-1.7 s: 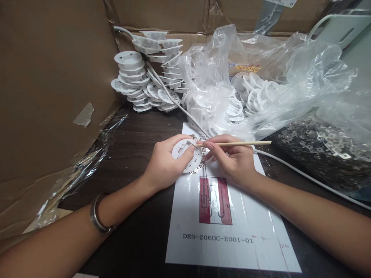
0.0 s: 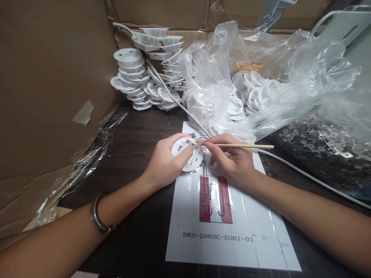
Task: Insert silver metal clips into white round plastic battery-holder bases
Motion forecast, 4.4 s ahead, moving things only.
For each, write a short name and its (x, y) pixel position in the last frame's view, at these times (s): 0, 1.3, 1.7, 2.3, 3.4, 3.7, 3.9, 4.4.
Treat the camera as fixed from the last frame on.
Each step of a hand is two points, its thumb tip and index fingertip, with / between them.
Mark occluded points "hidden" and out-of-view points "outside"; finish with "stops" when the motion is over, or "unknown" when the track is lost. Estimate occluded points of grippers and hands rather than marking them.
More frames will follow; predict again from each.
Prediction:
left hand: (195, 146)/(196, 146) (197, 147)/(203, 144) (197, 147)/(201, 147) (196, 149)/(201, 147) (198, 146)/(202, 144) (197, 145)/(202, 143) (197, 145)/(202, 146) (197, 144)/(203, 142)
right hand: (206, 145)/(201, 146) (208, 144)/(203, 148) (209, 142)/(206, 154) (205, 145)/(204, 157) (208, 145)/(201, 145) (206, 144)/(199, 145) stops

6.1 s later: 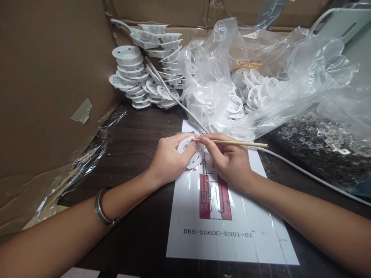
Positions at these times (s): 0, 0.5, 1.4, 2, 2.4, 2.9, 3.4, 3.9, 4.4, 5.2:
white round plastic battery-holder base: (190, 153) (189, 152) (189, 159) (189, 153) (195, 150) (187, 138) (190, 142) stops
thin wooden stick: (231, 143) (233, 146) (245, 151) (221, 159) (230, 157) (221, 146) (217, 149) stops
left hand: (196, 143)/(203, 139) (194, 140)/(202, 137) (194, 146)/(206, 144) (193, 146)/(200, 131) (206, 162)/(201, 132) (197, 153)/(191, 119) (203, 160)/(195, 122) (205, 164)/(195, 123) (205, 165)/(198, 123) (203, 161)/(200, 124)
right hand: (204, 141)/(197, 143) (206, 141)/(198, 142) (214, 146)/(209, 143) (200, 153)/(199, 147) (208, 153)/(204, 145) (222, 144)/(217, 116) (210, 152)/(221, 149) (210, 156)/(222, 152) (209, 157)/(222, 153) (206, 154)/(217, 151)

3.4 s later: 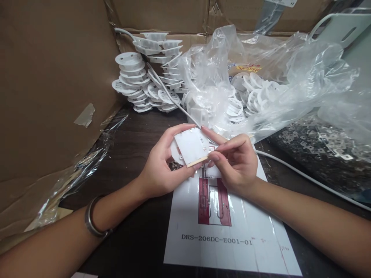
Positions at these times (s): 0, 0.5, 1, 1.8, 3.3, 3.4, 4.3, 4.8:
thin wooden stick: (216, 154) (216, 155) (219, 153) (218, 153) (216, 151) (216, 151) (221, 146) (222, 145)
right hand: (209, 157)/(220, 154) (209, 161)/(221, 157) (208, 162)/(220, 158) (205, 159)/(216, 157) (202, 155)/(217, 151) (201, 156)/(216, 152) (212, 144)/(224, 147) (208, 142)/(222, 146)

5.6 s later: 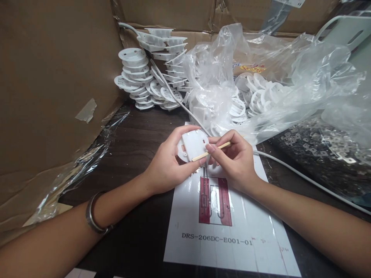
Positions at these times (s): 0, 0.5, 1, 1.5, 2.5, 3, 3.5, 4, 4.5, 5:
white round plastic battery-holder base: (193, 146) (193, 145) (193, 145) (196, 152) (192, 147) (196, 149) (198, 136) (195, 141) (191, 149) (195, 134)
thin wooden stick: (218, 148) (219, 148) (220, 146) (228, 137) (229, 156) (214, 161) (220, 149) (216, 155) (211, 156) (213, 152)
left hand: (206, 160)/(199, 130) (205, 159)/(199, 129) (206, 160)/(200, 130) (208, 166)/(204, 135) (200, 154)/(200, 134) (194, 144)/(202, 130) (185, 140)/(197, 138) (200, 153)/(196, 127) (196, 148)/(192, 126) (202, 155)/(188, 112)
right hand: (205, 148)/(218, 149) (204, 149)/(219, 149) (207, 145)/(220, 147) (221, 129)/(230, 137) (223, 130)/(228, 150) (206, 150)/(210, 160) (209, 142)/(207, 143) (207, 151)/(203, 131) (195, 169)/(194, 135) (207, 148)/(203, 131)

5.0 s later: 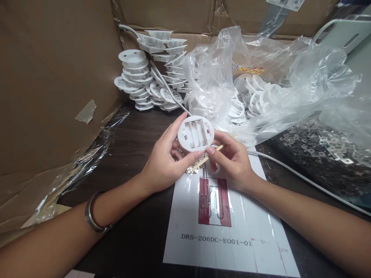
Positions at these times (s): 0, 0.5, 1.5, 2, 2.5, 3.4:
white round plastic battery-holder base: (195, 134) (137, 53) (128, 44) (126, 46) stops
thin wooden stick: (213, 153) (214, 155) (215, 160) (223, 158) (221, 153) (216, 157)
left hand: (202, 156)/(188, 113) (151, 60)/(134, 50) (148, 36)/(134, 26) (231, 109)/(234, 112) (236, 110)/(236, 108) unknown
right hand: (207, 149)/(203, 132) (205, 147)/(199, 142) (201, 151)/(199, 157) (211, 143)/(213, 158) (216, 133)/(219, 150) (218, 135)/(215, 162)

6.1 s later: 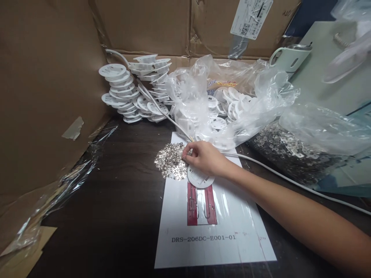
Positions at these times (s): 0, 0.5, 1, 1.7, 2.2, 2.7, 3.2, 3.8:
thin wooden stick: (193, 151) (194, 152) (196, 152) (197, 150) (202, 146) (207, 148) (205, 158) (204, 155)
white round plastic battery-holder base: (201, 173) (203, 173) (203, 173) (203, 173) (201, 167) (181, 158) (170, 154) (169, 150)
small silver metal clip: hidden hidden hidden (185, 156) (185, 142) (201, 130) (186, 150) (189, 142)
right hand: (186, 157)/(184, 159) (185, 159)/(185, 157) (187, 157)/(186, 156) (186, 158)/(185, 158) (185, 143)/(184, 147) (201, 131)/(201, 134) (191, 149)/(191, 150) (193, 144)/(190, 143)

